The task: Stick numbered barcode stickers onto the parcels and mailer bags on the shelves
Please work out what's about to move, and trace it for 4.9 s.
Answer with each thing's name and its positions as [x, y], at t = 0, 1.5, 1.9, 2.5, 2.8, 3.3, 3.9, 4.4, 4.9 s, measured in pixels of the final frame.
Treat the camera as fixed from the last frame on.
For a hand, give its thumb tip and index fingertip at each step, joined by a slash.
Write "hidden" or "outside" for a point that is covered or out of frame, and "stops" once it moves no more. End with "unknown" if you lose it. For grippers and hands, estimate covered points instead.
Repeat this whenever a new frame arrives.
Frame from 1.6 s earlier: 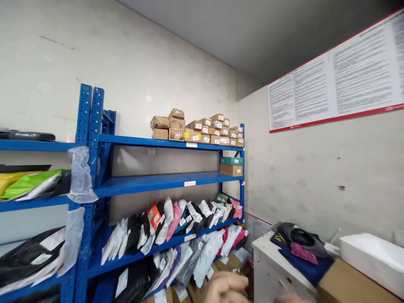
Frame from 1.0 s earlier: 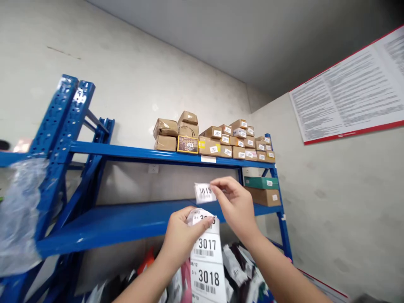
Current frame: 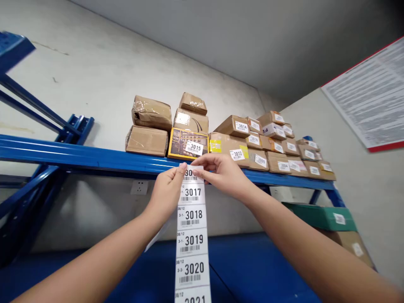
long strip of barcode stickers: [192, 236] [190, 181] [173, 215] [179, 220] [176, 210] [151, 208] [147, 223] [126, 225] [103, 234]
barcode sticker 3016: [192, 174] [192, 123] stops
barcode sticker 3017: [191, 194] hidden hidden [186, 150] [189, 108] [192, 100] stops
barcode sticker 3018: [191, 217] hidden [183, 167] [186, 167] [181, 152] [164, 163] [167, 175] [139, 160] [147, 141]
barcode sticker 3019: [192, 242] hidden [176, 190] [181, 186] [179, 168] [155, 181] [153, 195] [131, 179] [116, 174]
barcode sticker 3020: [192, 271] hidden [173, 215] [180, 207] [177, 187] [153, 203] [151, 218] [132, 201] [117, 196]
barcode sticker 3021: [193, 299] hidden [167, 248] [176, 233] [175, 209] [146, 227] [141, 244] [127, 223] [109, 221]
barcode sticker 3022: hidden hidden [164, 279] [173, 263] [176, 235] [139, 250] [132, 272] [121, 250] [97, 252]
barcode sticker 3023: hidden hidden hidden hidden [179, 261] hidden hidden [112, 281] [82, 290]
left hand: [191, 165]/[192, 180] [182, 158]/[175, 165] [171, 151]/[171, 161] [186, 155]/[185, 163] [180, 156]/[174, 162] [161, 167]/[155, 172] [159, 176]/[161, 181] [142, 159]/[137, 169] [123, 173]/[119, 181]
right hand: [193, 172]/[191, 169] [194, 122]/[201, 114] [185, 126]/[184, 125] [193, 148]/[194, 147] [196, 108]/[194, 107] [194, 94]/[200, 83] [162, 171]/[163, 169] [143, 154]/[143, 155] [140, 150]/[140, 148]

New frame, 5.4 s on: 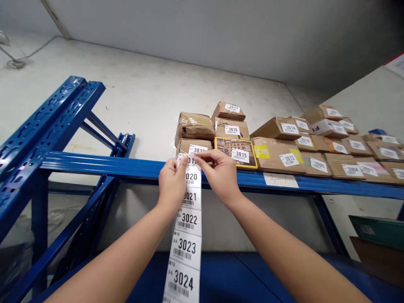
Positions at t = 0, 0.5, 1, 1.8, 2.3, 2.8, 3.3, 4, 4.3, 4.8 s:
long strip of barcode stickers: [187, 229] [187, 230] outside hidden hidden hidden hidden hidden hidden hidden
barcode sticker 3019: [190, 162] [199, 122] [194, 144] hidden hidden hidden hidden hidden hidden hidden
barcode sticker 3020: [190, 178] [191, 175] outside hidden hidden hidden hidden hidden hidden hidden
barcode sticker 3021: [189, 199] [190, 195] outside hidden hidden hidden hidden hidden hidden hidden
barcode sticker 3022: [187, 221] [188, 217] outside hidden hidden hidden hidden hidden hidden hidden
left hand: [188, 156]/[184, 171] [189, 178]/[176, 191] outside unknown
right hand: [197, 157]/[194, 157] [203, 121]/[209, 106] outside unknown

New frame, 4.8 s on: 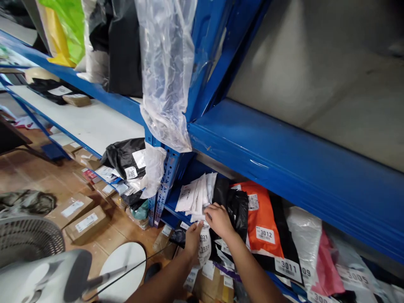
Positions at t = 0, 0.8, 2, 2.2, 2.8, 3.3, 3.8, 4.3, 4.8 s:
long strip of barcode stickers: [204, 244] [207, 239] [208, 253] [204, 246] [209, 228] [213, 219] [216, 222] [221, 226] [221, 227]
barcode sticker 3021: [204, 238] [206, 225] hidden hidden [212, 217] [212, 207] [212, 205] [222, 214] [219, 209]
barcode sticker 3022: [204, 250] hidden hidden hidden [209, 229] [212, 223] [215, 218] [221, 229] [222, 224]
right hand: [207, 213]/[204, 215] [207, 212]/[206, 216] [207, 215]/[203, 214] [209, 215]/[204, 215] [210, 199]/[203, 201] [206, 201]/[205, 201] [211, 203]/[210, 200] [224, 212]/[221, 210] [228, 211]/[227, 211]

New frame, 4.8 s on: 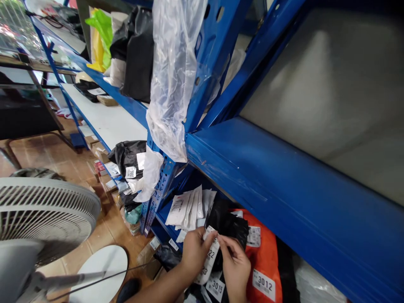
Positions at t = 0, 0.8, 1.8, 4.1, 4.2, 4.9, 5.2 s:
long strip of barcode stickers: [209, 257] [182, 233] [182, 231] [174, 258] [177, 257] [194, 259] [196, 267]
barcode sticker 3021: [211, 233] [203, 214] [200, 220] hidden hidden hidden hidden
barcode sticker 3022: [211, 253] [189, 222] [187, 226] [176, 238] [185, 238] [196, 243] [198, 249]
barcode sticker 3023: [205, 273] [184, 234] [180, 236] [175, 256] [181, 253] [193, 261] [197, 268]
left hand: [215, 231]/[205, 245] [188, 209]/[186, 205] [187, 211]/[186, 207] [187, 232]/[193, 220] [185, 231]/[193, 221] [195, 246]/[195, 249] [194, 249]/[196, 253]
right hand: [220, 239]/[220, 239] [206, 209]/[207, 211] [209, 213]/[205, 211] [183, 230]/[182, 222] [192, 233]/[190, 222] [198, 239]/[198, 233] [198, 246]/[198, 246]

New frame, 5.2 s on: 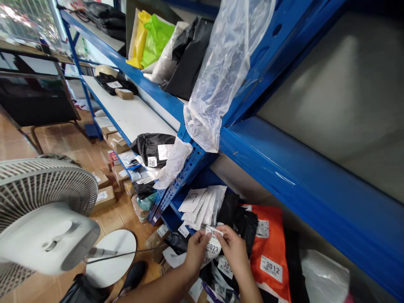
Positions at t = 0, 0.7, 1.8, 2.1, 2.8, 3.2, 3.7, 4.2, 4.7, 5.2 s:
long strip of barcode stickers: [212, 247] [210, 243] [197, 242] [204, 244] [198, 254] [186, 243] [188, 237] [184, 238] [172, 234] [183, 225]
barcode sticker 3022: [214, 232] [210, 220] hidden hidden hidden hidden [211, 215] stops
barcode sticker 3023: [213, 248] [210, 231] [202, 228] [205, 229] [205, 222] hidden hidden hidden hidden hidden
barcode sticker 3024: hidden [211, 245] [197, 246] [204, 246] hidden hidden [193, 221] [193, 220] hidden hidden
barcode sticker 3025: hidden hidden hidden hidden hidden [189, 239] [189, 235] [187, 223] [185, 211] [189, 208]
left hand: [211, 232]/[211, 237] [207, 219]/[207, 223] [196, 226]/[197, 234] [203, 229]/[202, 235] [200, 232]/[195, 246] [190, 224]/[193, 226] [191, 219]/[188, 226] [193, 219]/[186, 228] [184, 209]/[185, 213] [190, 203]/[186, 212]
right hand: [214, 230]/[213, 231] [212, 215]/[208, 220] [200, 222]/[197, 219] [204, 225]/[202, 227] [205, 223]/[201, 222] [208, 220]/[202, 218] [194, 218]/[192, 216] [197, 216]/[194, 218] [199, 209]/[192, 202] [194, 207]/[193, 207]

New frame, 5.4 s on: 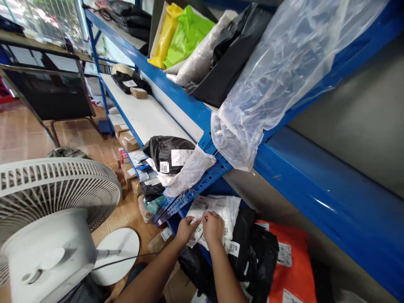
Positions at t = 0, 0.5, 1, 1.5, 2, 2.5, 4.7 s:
long strip of barcode stickers: [194, 237] [185, 241] [184, 239] [177, 241] [177, 231] outside [200, 301]
left hand: [200, 217]/[195, 226] [188, 228]/[196, 220] [185, 229]/[199, 216] [183, 220]/[191, 203] [192, 211]/[200, 198] outside unknown
right hand: [205, 217]/[203, 219] [210, 218]/[209, 206] [221, 247]/[217, 241] [187, 248]/[186, 235] [177, 264]/[176, 257] outside outside

